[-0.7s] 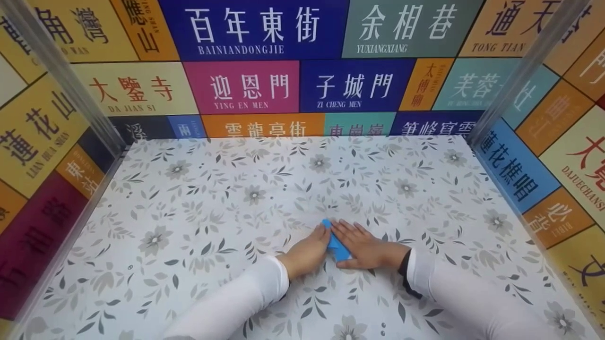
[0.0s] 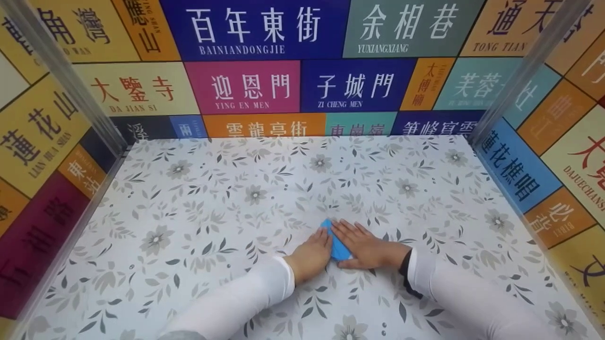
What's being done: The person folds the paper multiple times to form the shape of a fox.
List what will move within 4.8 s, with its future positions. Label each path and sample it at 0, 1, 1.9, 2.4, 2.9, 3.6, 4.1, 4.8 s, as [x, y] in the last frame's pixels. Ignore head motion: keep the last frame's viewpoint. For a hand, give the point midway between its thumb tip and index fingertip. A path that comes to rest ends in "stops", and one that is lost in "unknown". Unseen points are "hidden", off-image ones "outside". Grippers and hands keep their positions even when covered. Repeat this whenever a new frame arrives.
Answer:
left hand: [334, 240] [341, 256] unknown

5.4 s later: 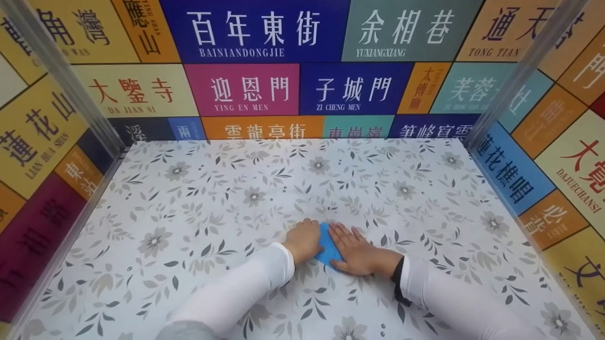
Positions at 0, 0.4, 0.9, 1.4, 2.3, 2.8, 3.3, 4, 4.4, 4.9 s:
blue origami paper: [328, 246] [335, 250] [334, 248] [333, 248] [329, 213] [329, 194] [325, 206] [324, 214] stops
left hand: [326, 233] [325, 234] [325, 234] [324, 234] [326, 199] [324, 189] [322, 194] [315, 212] stops
right hand: [335, 240] [338, 231] [347, 235] [347, 236] [346, 198] [347, 186] [342, 200] [342, 215] [341, 219] [338, 223]

